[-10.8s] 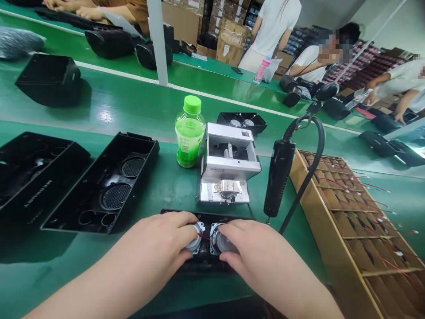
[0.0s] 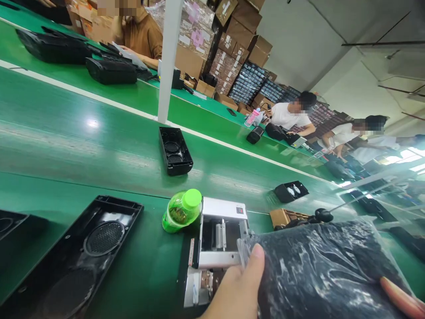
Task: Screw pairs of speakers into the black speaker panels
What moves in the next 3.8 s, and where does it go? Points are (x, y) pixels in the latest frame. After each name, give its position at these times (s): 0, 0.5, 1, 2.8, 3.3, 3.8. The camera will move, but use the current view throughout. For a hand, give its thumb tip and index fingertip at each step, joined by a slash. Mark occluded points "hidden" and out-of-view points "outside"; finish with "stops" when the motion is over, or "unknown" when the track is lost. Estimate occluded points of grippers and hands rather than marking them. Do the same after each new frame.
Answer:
clear plastic bag of small black parts: (322, 273) (313, 267) (325, 272) (322, 271) (317, 273) (327, 275)
left hand: (259, 249)/(268, 264) (257, 243)/(277, 248) (262, 251)/(307, 279) (249, 234)/(294, 249) (249, 240)/(287, 247) (257, 236)/(282, 241)

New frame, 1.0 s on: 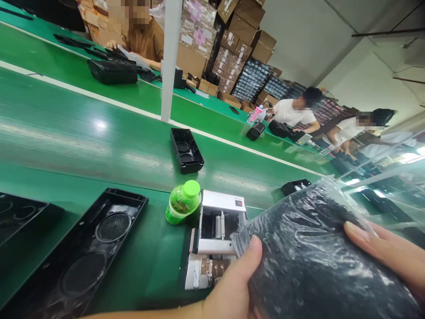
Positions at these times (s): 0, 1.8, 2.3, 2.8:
left hand: (256, 238)/(301, 266) (247, 225)/(290, 239) (247, 230)/(283, 237) (254, 226)/(278, 232)
right hand: (330, 221)/(311, 207) (325, 213)/(324, 210) (324, 206)/(327, 223) (334, 207)/(331, 220)

